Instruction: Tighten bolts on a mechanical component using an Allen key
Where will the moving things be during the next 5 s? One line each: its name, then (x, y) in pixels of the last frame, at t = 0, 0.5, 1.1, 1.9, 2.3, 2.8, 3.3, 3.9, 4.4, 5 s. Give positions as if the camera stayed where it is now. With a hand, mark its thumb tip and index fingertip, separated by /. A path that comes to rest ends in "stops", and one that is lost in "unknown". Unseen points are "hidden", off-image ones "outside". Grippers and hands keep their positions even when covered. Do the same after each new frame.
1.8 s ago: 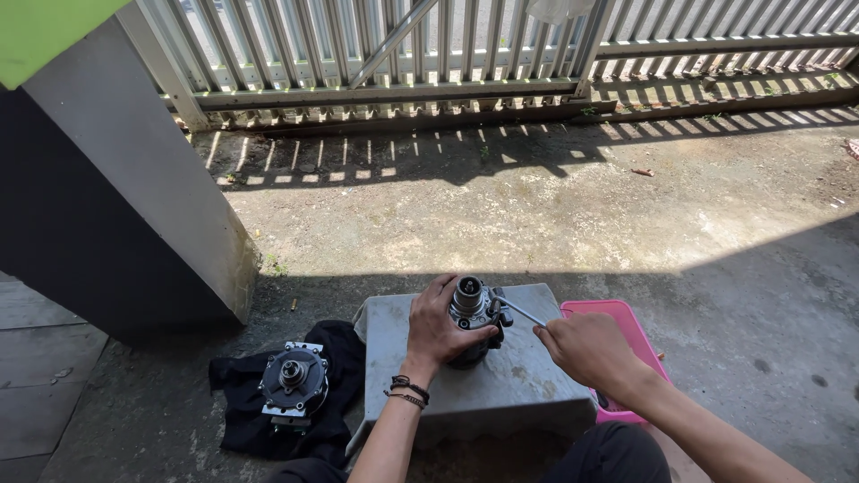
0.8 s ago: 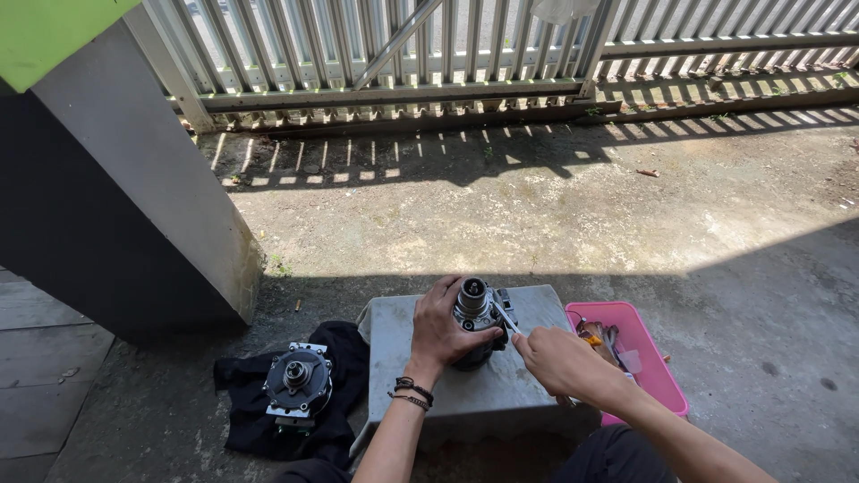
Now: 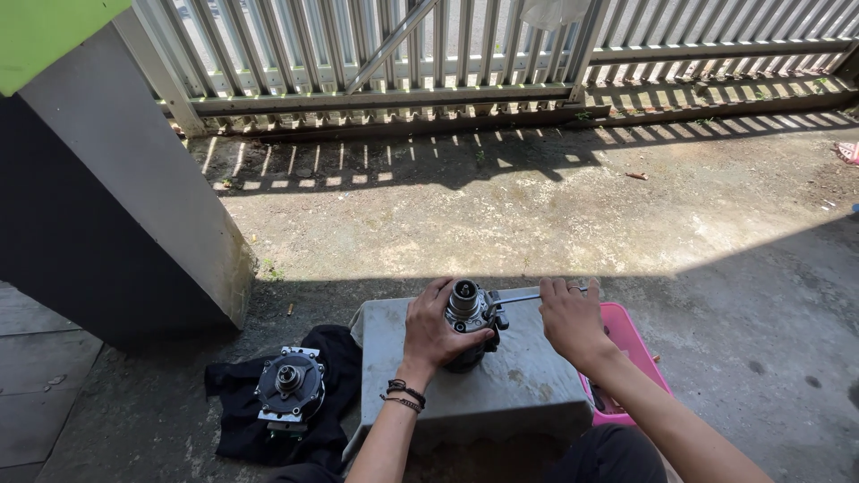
long silver Allen key: (537, 297) (468, 271) (488, 261) (539, 322) (532, 327) (524, 334) (522, 335) (522, 282) (479, 260) (519, 278)
left hand: (492, 334)/(464, 281) (492, 335)/(463, 280) (494, 334)/(463, 280) (493, 334)/(463, 281) (494, 333)/(464, 280) (495, 333)/(463, 283) (490, 334)/(452, 271) (494, 316)/(485, 308) stops
right hand: (545, 306)/(550, 283) (470, 275)/(442, 243) (472, 253)/(462, 238) (544, 335)/(564, 345) (532, 336)/(552, 350) (527, 341)/(542, 352) (525, 343)/(543, 354) (523, 286)/(521, 270) (472, 264)/(466, 249) (522, 293)/(533, 297)

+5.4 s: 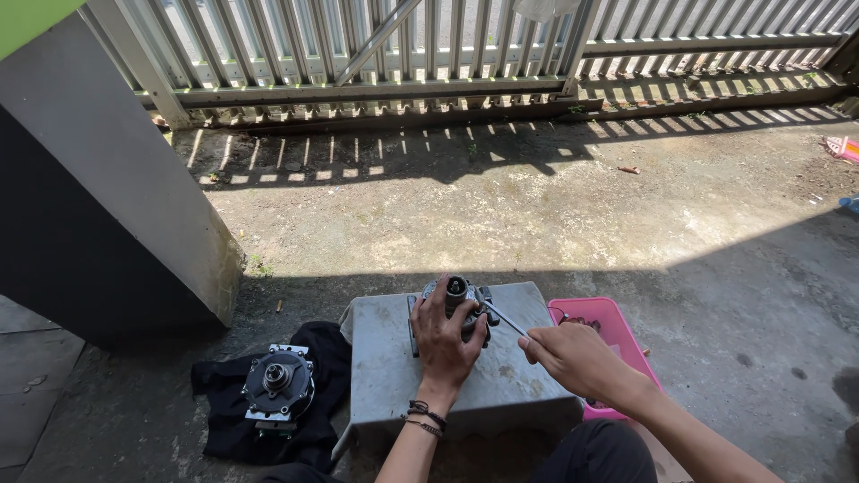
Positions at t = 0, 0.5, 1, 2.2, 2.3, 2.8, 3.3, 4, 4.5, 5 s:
long silver Allen key: (519, 331) (512, 337) (507, 343) (527, 303) (516, 285) (453, 269) (496, 264) (521, 328) (502, 337) (502, 344)
right hand: (525, 339)/(542, 361) (512, 342)/(526, 375) (504, 343)/(534, 366) (538, 310)/(544, 309) (531, 295)/(523, 268) (445, 275)/(425, 244) (480, 256)/(485, 252) (516, 336)/(552, 355) (498, 344)/(521, 361) (503, 332)/(500, 356)

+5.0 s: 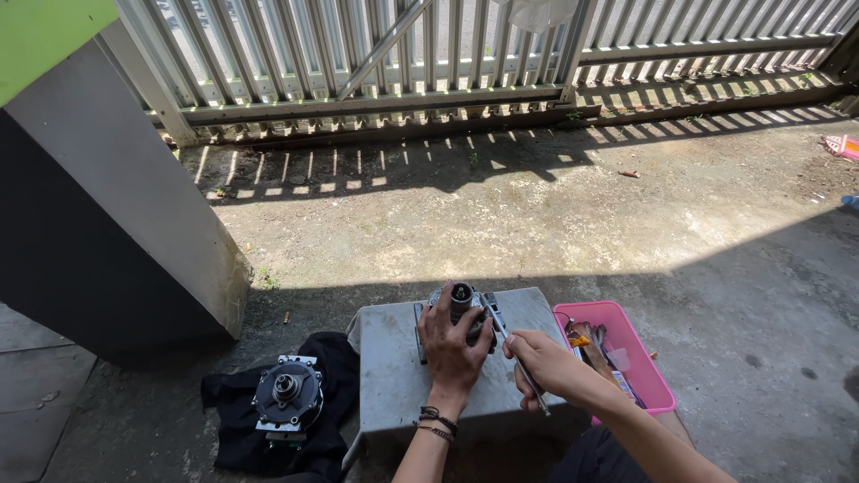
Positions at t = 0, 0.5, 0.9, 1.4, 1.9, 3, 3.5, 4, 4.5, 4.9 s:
long silver Allen key: (511, 349) (529, 333) (488, 269) (459, 269) (516, 278) (512, 344) (508, 277) (459, 273) (501, 268) (532, 325)
right hand: (513, 337)/(510, 361) (533, 336)/(538, 358) (512, 287)/(475, 251) (460, 284)/(440, 261) (507, 288)/(526, 284) (507, 343)/(533, 373) (532, 290)/(504, 258) (470, 282)/(433, 258) (498, 272)/(500, 266) (527, 332)/(558, 347)

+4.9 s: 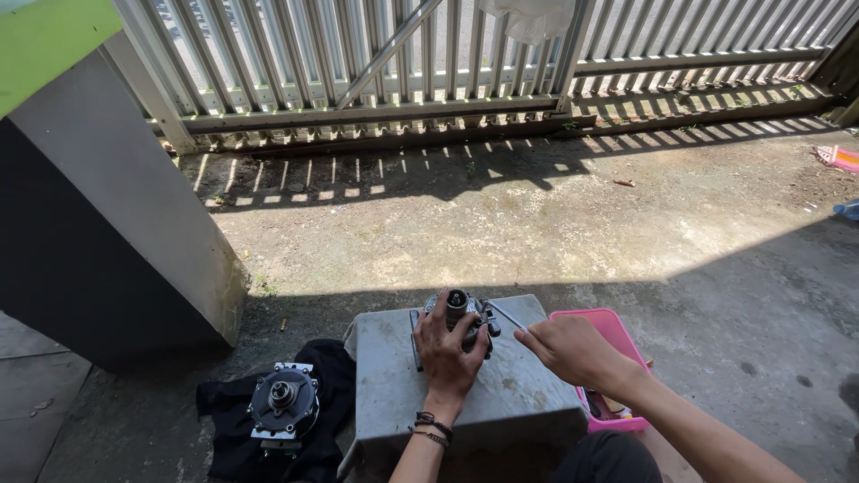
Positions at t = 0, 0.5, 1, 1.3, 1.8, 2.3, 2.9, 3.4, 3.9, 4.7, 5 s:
long silver Allen key: (525, 330) (508, 341) (527, 309) (473, 274) (456, 273) (520, 306) (516, 342) (508, 349) (489, 279) (486, 266) (522, 305)
right hand: (519, 337)/(550, 352) (503, 345)/(532, 368) (543, 322)/(544, 309) (491, 285)/(454, 254) (446, 281)/(433, 261) (524, 321)/(553, 325) (513, 348)/(546, 370) (505, 358)/(534, 377) (514, 283)/(483, 256) (473, 264)/(478, 260) (529, 312)/(541, 319)

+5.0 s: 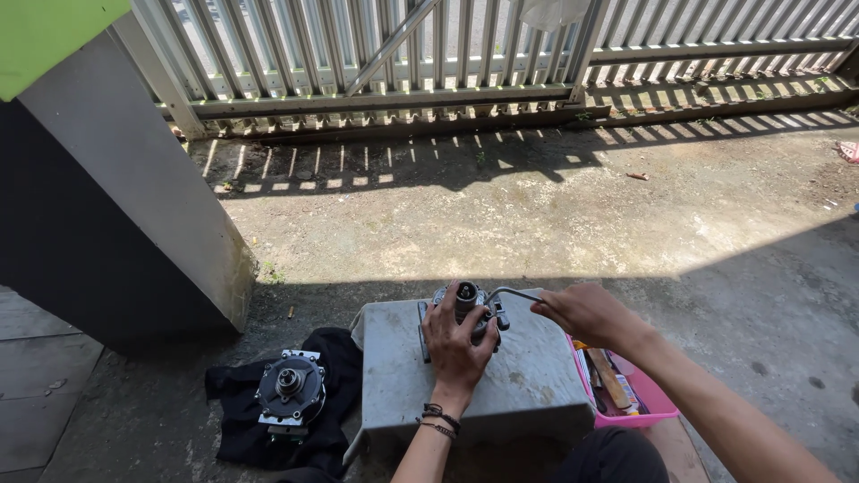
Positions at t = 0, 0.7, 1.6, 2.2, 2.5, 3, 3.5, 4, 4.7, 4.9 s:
long silver Allen key: (533, 298) (537, 325) (538, 325) (526, 335) (527, 336) (514, 344) (519, 279) (466, 269) (539, 327) (530, 334)
right hand: (540, 306)/(552, 313) (536, 336)/(564, 346) (546, 329)/(554, 337) (535, 343)/(530, 333) (533, 345)/(533, 344) (518, 353)/(524, 348) (547, 294)/(519, 263) (461, 282)/(448, 262) (541, 336)/(566, 352) (528, 336)/(554, 360)

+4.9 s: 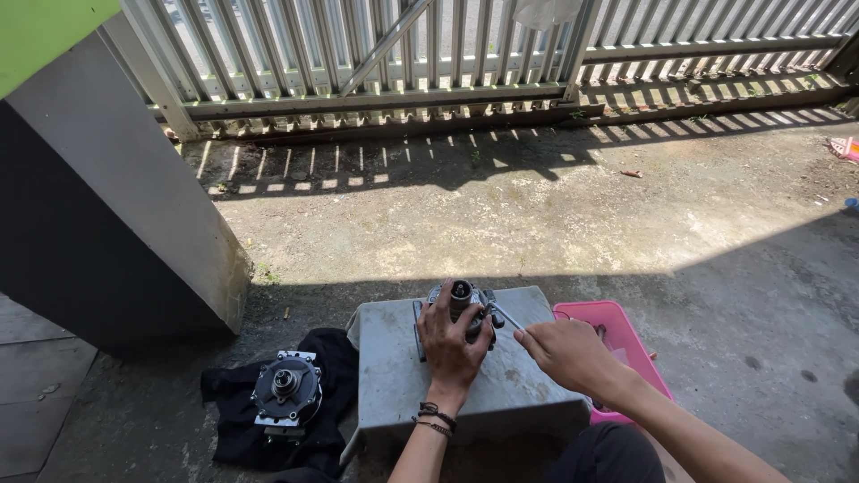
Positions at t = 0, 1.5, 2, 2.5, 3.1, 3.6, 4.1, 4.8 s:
long silver Allen key: (522, 330) (459, 269) (475, 260) (531, 323) (511, 339) (532, 300) (455, 269) (492, 263)
right hand: (520, 331)/(546, 356) (475, 288)/(436, 252) (464, 262)/(453, 246) (529, 333)/(559, 347) (504, 340)/(537, 372) (537, 308)/(543, 299) (487, 289)/(433, 250) (478, 264)/(473, 251)

